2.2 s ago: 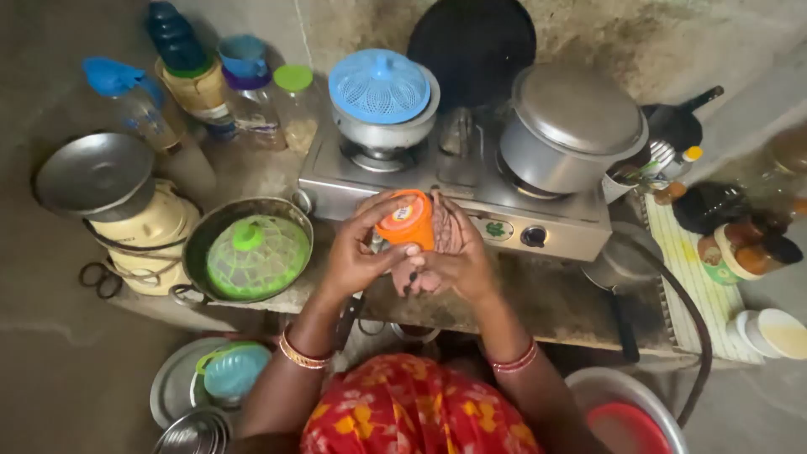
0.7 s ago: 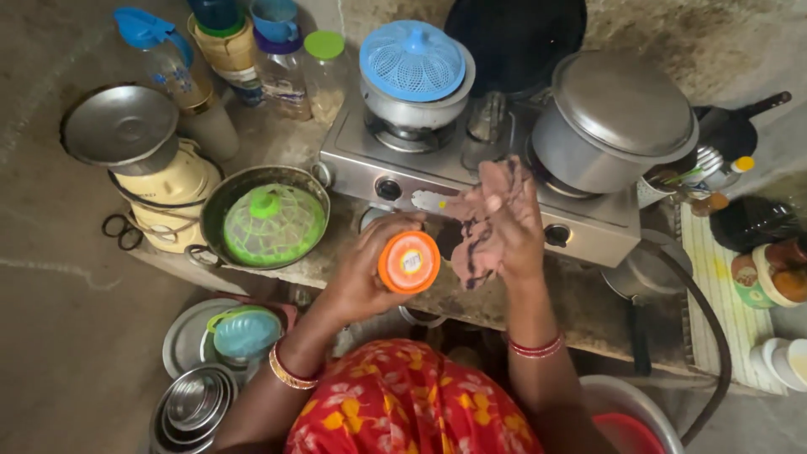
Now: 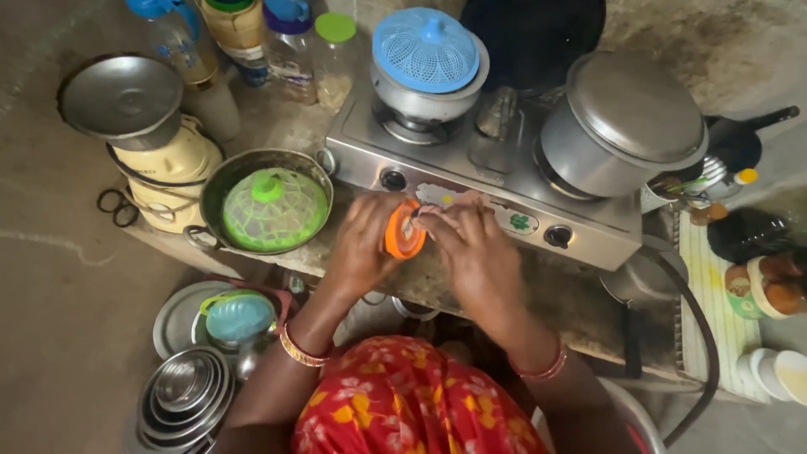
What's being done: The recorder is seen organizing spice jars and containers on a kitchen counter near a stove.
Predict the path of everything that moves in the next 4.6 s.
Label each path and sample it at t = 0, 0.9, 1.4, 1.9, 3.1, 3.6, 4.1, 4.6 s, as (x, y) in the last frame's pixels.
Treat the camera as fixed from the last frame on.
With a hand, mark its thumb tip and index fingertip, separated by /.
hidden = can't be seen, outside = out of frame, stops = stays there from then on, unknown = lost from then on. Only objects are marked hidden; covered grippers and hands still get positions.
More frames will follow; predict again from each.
small orange lidded container: (402, 231) (416, 225) (416, 212) (417, 235) (441, 166) (461, 146) (463, 144) (467, 142)
pink wiping cloth: (456, 212) (445, 263) (445, 248) (473, 216) (498, 244) (483, 144) (483, 134) (485, 183)
left hand: (409, 248)/(405, 200) (419, 239)/(421, 196) (425, 229)/(418, 187) (425, 257)/(431, 209) (452, 187)/(437, 149) (465, 174)/(454, 132) (467, 169)/(455, 129) (467, 172)/(445, 116)
right hand: (439, 242)/(421, 217) (437, 268)/(423, 244) (433, 264)/(413, 235) (462, 248)/(434, 223) (506, 210)/(509, 197) (466, 165)/(452, 153) (474, 151)/(461, 153) (490, 155)/(484, 151)

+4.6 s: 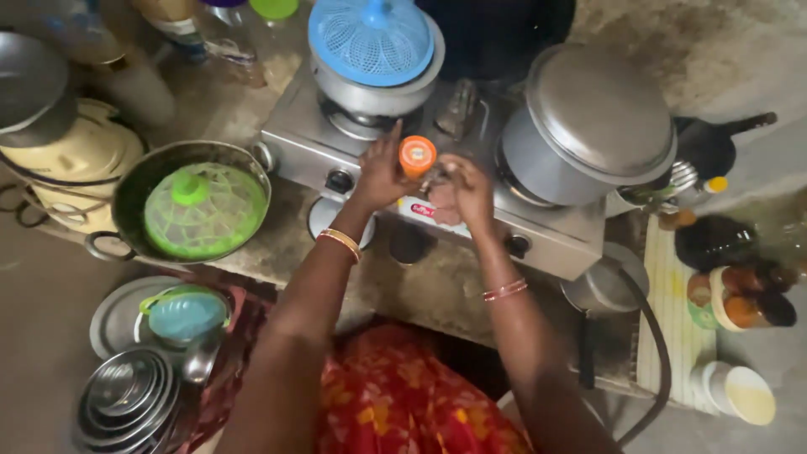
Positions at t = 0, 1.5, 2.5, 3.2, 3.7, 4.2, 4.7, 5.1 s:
small orange lidded container: (417, 158) (403, 147) stops
pink wiping cloth: (443, 197) (464, 187) (466, 173) (475, 209) (479, 199) (456, 181) (471, 204) (481, 219)
black-lidded jar with yellow label: (410, 242) (429, 247) (455, 181) (465, 176) (453, 175) (433, 168) (448, 180) (462, 180)
left hand: (423, 185)/(398, 121) (427, 267)/(425, 225) (470, 204)/(471, 152) (468, 198)/(472, 148) (467, 177)/(465, 143) (430, 150)/(448, 145) (445, 173)/(460, 146) (456, 173)/(472, 137)
right hand: (449, 166)/(443, 161) (457, 204)/(449, 187) (466, 196)/(457, 178) (474, 194)/(467, 176) (488, 172)/(495, 153) (455, 186)/(456, 165) (478, 182)/(479, 167) (501, 184)/(506, 168)

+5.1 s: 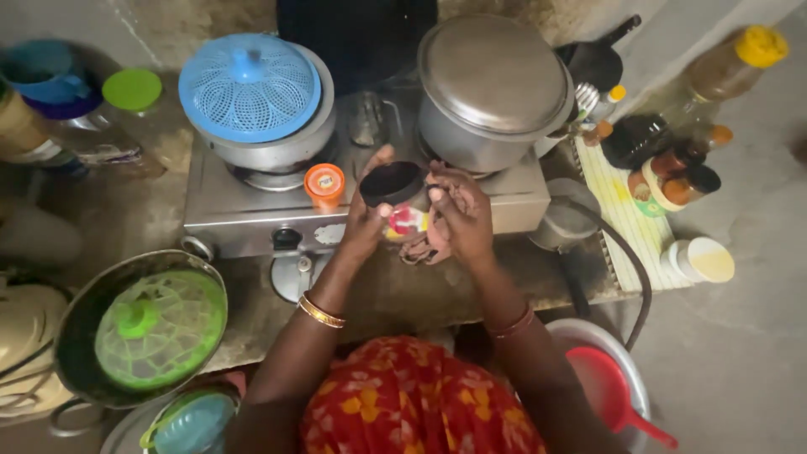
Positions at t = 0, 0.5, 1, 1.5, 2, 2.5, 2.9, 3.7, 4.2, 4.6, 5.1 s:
pink wiping cloth: (431, 235) (434, 233) (454, 232) (452, 245) (428, 252) (416, 197) (430, 184) (415, 191) (424, 198) (428, 187) (434, 218)
black-lidded jar with yellow label: (397, 201) (397, 201) (411, 208) (417, 220) (397, 171) (395, 203) (403, 203) (399, 205) (400, 197) (397, 185) (392, 195)
left hand: (389, 205)/(388, 159) (400, 203)/(387, 162) (389, 221)/(388, 171) (422, 229)/(405, 178) (416, 186)/(369, 140) (416, 223)/(383, 173) (420, 225)/(399, 173) (420, 226)/(396, 174) (414, 217)/(394, 173) (414, 215)/(387, 160) (398, 196)/(386, 167)
right hand: (436, 194)/(433, 177) (433, 194)/(428, 175) (449, 211)/(445, 195) (459, 198)/(449, 180) (434, 211)/(426, 204) (412, 221)/(408, 186) (420, 201)/(410, 188) (414, 217)/(397, 208) (398, 224)/(415, 168) (408, 212)/(414, 161) (429, 216)/(414, 191)

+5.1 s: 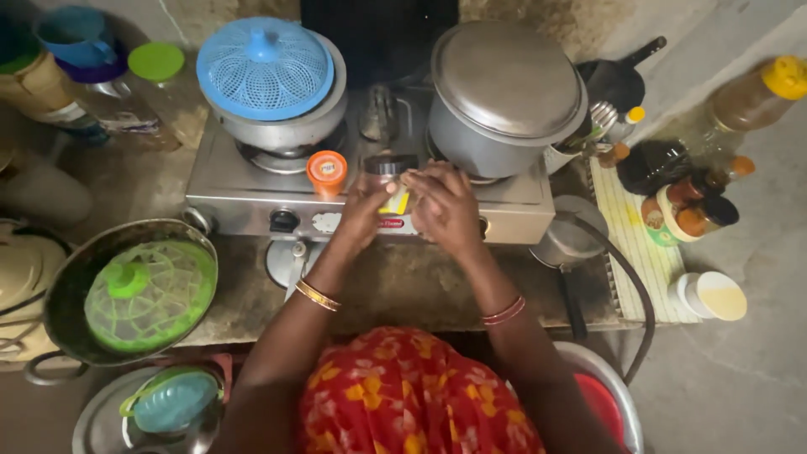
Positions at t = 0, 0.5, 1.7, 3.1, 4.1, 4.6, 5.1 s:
pink wiping cloth: (426, 204) (433, 226) (443, 209) (449, 224) (446, 239) (423, 225) (428, 215)
black-lidded jar with yellow label: (391, 183) (397, 188) (400, 197) (409, 200) (412, 202) (394, 185) (390, 183)
left hand: (395, 184)/(388, 156) (388, 197)/(398, 157) (382, 186)/(392, 153) (389, 180)/(392, 152) (414, 200)/(399, 161) (353, 160)/(398, 156) (350, 169)/(384, 159)
right hand: (422, 203)/(407, 175) (438, 195)/(427, 177) (441, 207)/(433, 192) (446, 223)/(442, 205) (453, 205)/(447, 181) (413, 241)/(403, 222) (418, 232)/(409, 215)

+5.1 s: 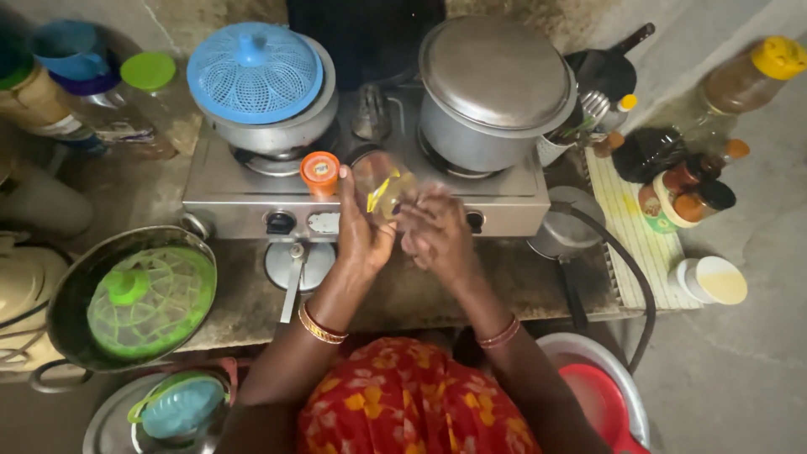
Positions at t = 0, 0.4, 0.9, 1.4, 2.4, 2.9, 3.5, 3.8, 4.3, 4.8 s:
pink wiping cloth: (421, 214) (434, 210) (411, 220) (419, 215) (424, 264) (433, 176) (445, 175) (422, 180) (415, 219) (439, 208)
black-lidded jar with yellow label: (382, 184) (381, 185) (372, 187) (384, 189) (399, 204) (398, 180) (392, 184) (393, 190) (393, 188) (383, 182)
left hand: (341, 172)/(376, 161) (336, 175)/(367, 162) (330, 171)/(368, 162) (348, 179)/(377, 167) (399, 218)/(375, 166) (414, 207)/(393, 145) (410, 208)/(384, 157) (412, 212)/(391, 160) (410, 212)/(383, 161) (405, 205)/(376, 153)
right hand: (412, 232)/(402, 215) (413, 230)/(409, 212) (400, 241)/(384, 222) (400, 250)/(386, 233) (428, 212)/(417, 185) (418, 194)/(406, 164) (434, 201)/(414, 174) (408, 202)/(388, 175) (409, 235)/(392, 206) (442, 197)/(428, 174)

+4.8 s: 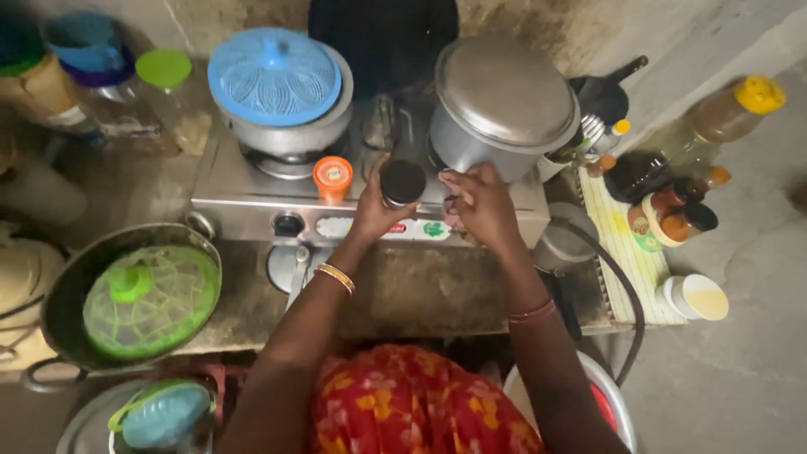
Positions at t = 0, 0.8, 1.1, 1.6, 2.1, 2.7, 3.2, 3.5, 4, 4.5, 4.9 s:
pink wiping cloth: (455, 212) (446, 244) (478, 223) (421, 184) (443, 190) (466, 209) (450, 225) (445, 250) (433, 249) (461, 224) (469, 219)
black-lidded jar with yellow label: (401, 184) (410, 171) (406, 170) (405, 183) (415, 180) (436, 192) (426, 207) (432, 210) (409, 203) stops
left hand: (419, 208)/(392, 156) (433, 209)/(429, 218) (419, 176)/(390, 145) (414, 207)/(402, 160) (425, 207)/(404, 156) (433, 217)/(421, 164) (428, 225)/(407, 160) (419, 209)/(414, 174) (379, 191)/(407, 188) (380, 185)/(416, 182) (372, 187)/(404, 181)
right hand: (458, 201)/(446, 178) (443, 233)/(450, 187) (473, 208)/(477, 180) (412, 213)/(400, 205) (436, 197)/(427, 182) (464, 206)/(464, 188) (449, 227)/(449, 207) (461, 214)/(458, 199) (436, 232)/(432, 222) (446, 227)/(444, 216) (454, 230)/(452, 212)

